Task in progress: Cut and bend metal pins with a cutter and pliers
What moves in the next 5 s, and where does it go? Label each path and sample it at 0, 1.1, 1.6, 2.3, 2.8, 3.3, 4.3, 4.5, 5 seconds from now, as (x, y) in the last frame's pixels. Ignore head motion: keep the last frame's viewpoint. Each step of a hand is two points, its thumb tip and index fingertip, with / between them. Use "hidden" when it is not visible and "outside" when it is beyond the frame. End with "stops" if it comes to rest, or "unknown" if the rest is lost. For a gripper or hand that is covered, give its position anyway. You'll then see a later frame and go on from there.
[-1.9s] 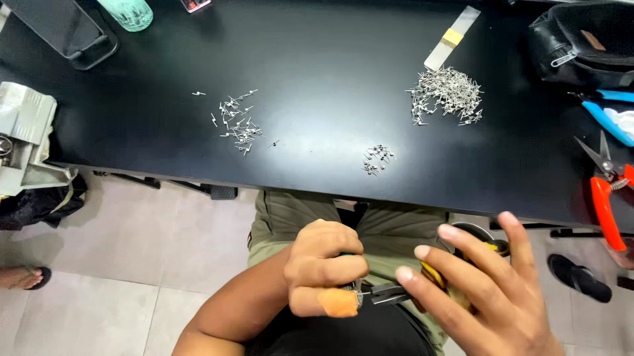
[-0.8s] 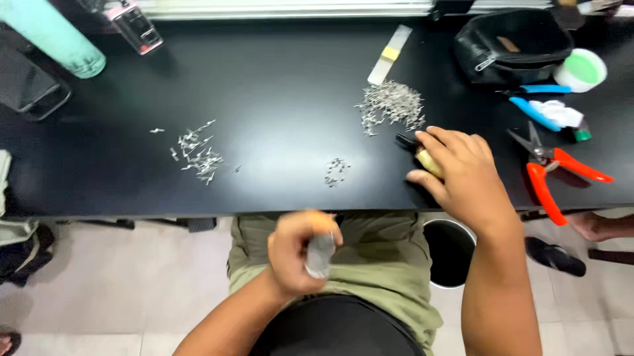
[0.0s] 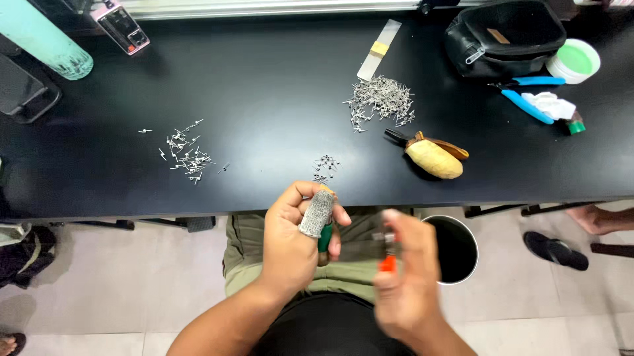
pliers with yellow padded handle: (431, 155) (431, 155) (431, 155) (431, 155) (446, 143) (352, 158) (404, 228) (397, 231) (361, 255)
red-handled cutter: (387, 252) (351, 249) (351, 247) (512, 150) (523, 144) stops
green-handled pin holder tool: (324, 238) (326, 241) (329, 238) (172, 188) (150, 180) (269, 203) (332, 240) (320, 245) (298, 231)
left hand: (330, 195)/(327, 205) (331, 204)/(329, 213) (338, 209)/(333, 210) (190, 174)/(186, 169) (164, 166)/(163, 154) (293, 195)/(290, 173) (336, 248)/(356, 229) (347, 242)/(362, 229) (326, 224)/(331, 204)
right hand: (381, 275)/(388, 216) (342, 272)/(357, 220) (348, 271)/(353, 220) (490, 146)/(506, 113) (444, 135)/(449, 105) (348, 173)/(347, 155) (367, 231)/(384, 215) (358, 232)/(380, 218) (343, 261)/(347, 226)

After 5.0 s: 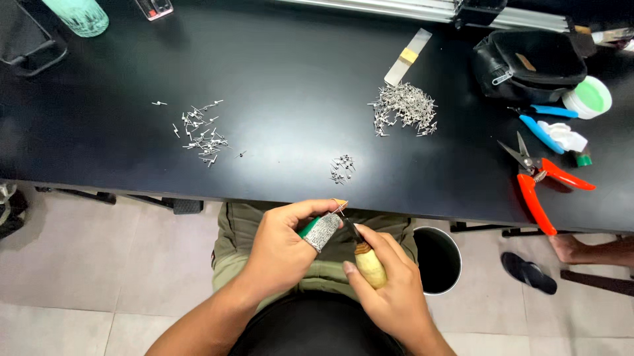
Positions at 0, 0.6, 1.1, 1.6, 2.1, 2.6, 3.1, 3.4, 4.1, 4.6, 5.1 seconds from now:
pliers with yellow padded handle: (368, 260) (367, 258) (365, 261) (365, 262) (366, 262) (373, 260) (371, 264) (368, 266) (374, 263) (363, 267) (361, 272)
green-handled pin holder tool: (308, 228) hidden hidden (305, 227) (306, 225) (307, 230) (306, 236) (306, 239) (306, 246) (298, 231) (299, 230)
metal pin: (339, 210) (346, 210) (343, 212) (344, 212) (343, 213) (337, 208) (341, 216) (341, 222) (332, 230) (331, 217) (335, 220)
left hand: (338, 225)/(345, 205) (305, 229)/(340, 202) (297, 241)/(334, 209) (337, 223)/(346, 215) (326, 229)/(344, 216) (326, 224)/(332, 205) (302, 246)/(332, 218) (313, 236)/(338, 227) (320, 231)/(335, 231) (329, 233)/(338, 221) (312, 235)/(331, 218)
right hand: (349, 264)/(356, 229) (352, 263)/(358, 224) (351, 262)/(356, 226) (350, 262)/(355, 228) (348, 269)/(350, 229) (357, 268)/(358, 226) (356, 270)/(357, 230) (353, 271)/(353, 233) (360, 269)/(361, 229) (347, 275)/(348, 233) (345, 277)/(349, 236)

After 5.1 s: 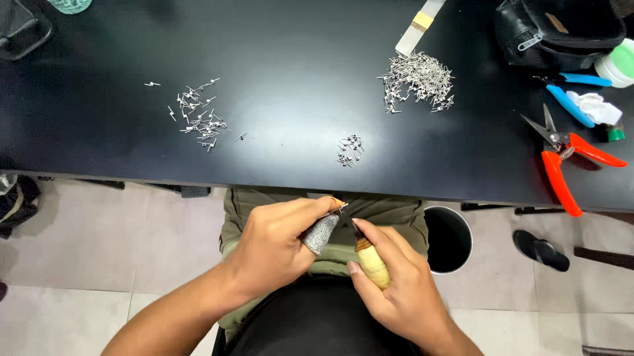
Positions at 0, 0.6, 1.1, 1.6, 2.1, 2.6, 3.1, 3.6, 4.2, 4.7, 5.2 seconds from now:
pliers with yellow padded handle: (369, 257) (365, 257) (367, 257) (370, 258) (369, 259) (372, 255) (412, 241) (464, 149) stops
red-handled cutter: (560, 145) (560, 145) (560, 145) (560, 145) (560, 145) (560, 145) (560, 145) (562, 150) (382, 229) stops
green-handled pin holder tool: (304, 217) (305, 216) (306, 217) (307, 214) (308, 221) (308, 221) (302, 215) (326, 222) (354, 226) stops
left hand: (317, 222)/(337, 204) (333, 220)/(345, 211) (333, 219)/(343, 208) (337, 216)/(346, 203) (330, 225)/(345, 213) (337, 223)/(345, 212) (336, 211)/(339, 202) (334, 184)/(338, 190) (361, 193)/(360, 187) (359, 198)/(359, 192) (358, 192)/(361, 189)
right hand: (353, 264)/(357, 222) (349, 268)/(350, 224) (350, 266)/(353, 226) (354, 266)/(356, 225) (354, 269)/(355, 227) (354, 265)/(355, 219) (392, 249)/(393, 207) (536, 163)/(574, 136) (381, 267)/(393, 201) (370, 263)/(386, 207) (376, 257)/(387, 207)

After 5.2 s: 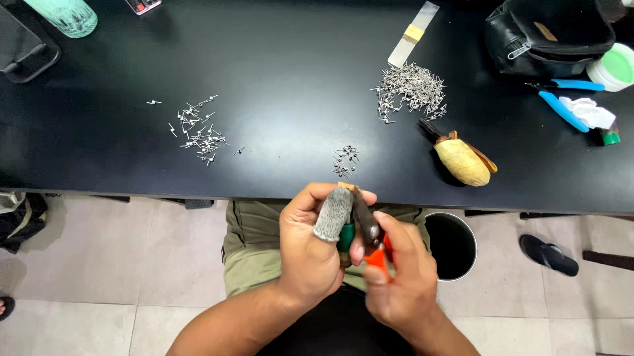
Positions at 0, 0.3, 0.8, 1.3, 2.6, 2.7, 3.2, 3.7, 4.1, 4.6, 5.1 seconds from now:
pliers with yellow padded handle: (460, 158) (460, 158) (460, 158) (446, 153) (439, 209) (433, 211) (422, 219) (378, 252) stops
red-handled cutter: (373, 240) (510, 196) (535, 172) (554, 154) stops
green-handled pin holder tool: (346, 236) (319, 225) (175, 172) (181, 165) hidden hidden hidden (318, 222) (318, 225) (308, 227) (311, 226)
left hand: (352, 203)/(354, 200) (323, 185)/(329, 190) (201, 156)/(182, 152) (202, 146)/(200, 138) (353, 230)/(383, 215) (356, 222)/(379, 215) (369, 226)/(390, 209) (345, 220)/(353, 201) (345, 224)/(356, 207) (343, 224)/(356, 218) (333, 216)/(346, 203)
right hand: (372, 266)/(383, 217) (505, 211)/(535, 167) (478, 141)/(484, 113) (409, 175)/(436, 113) (398, 210)/(418, 195) (393, 211)/(412, 198) (385, 218)/(400, 207) (358, 258)/(364, 221) (359, 258)/(360, 219) (360, 256)/(362, 221) (362, 255)/(366, 216)

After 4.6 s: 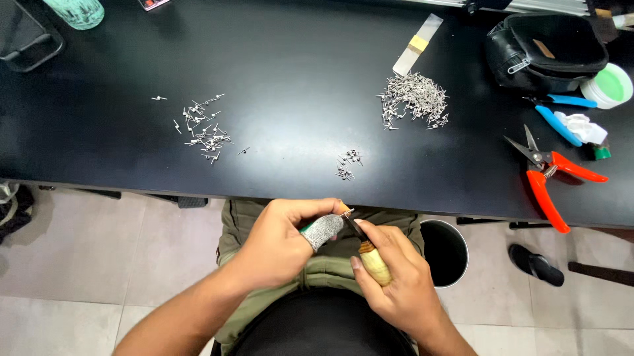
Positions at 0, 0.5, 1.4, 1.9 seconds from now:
left hand: (341, 226)/(353, 221) (331, 218)/(345, 205) (336, 223)/(345, 207) (333, 225)/(347, 212)

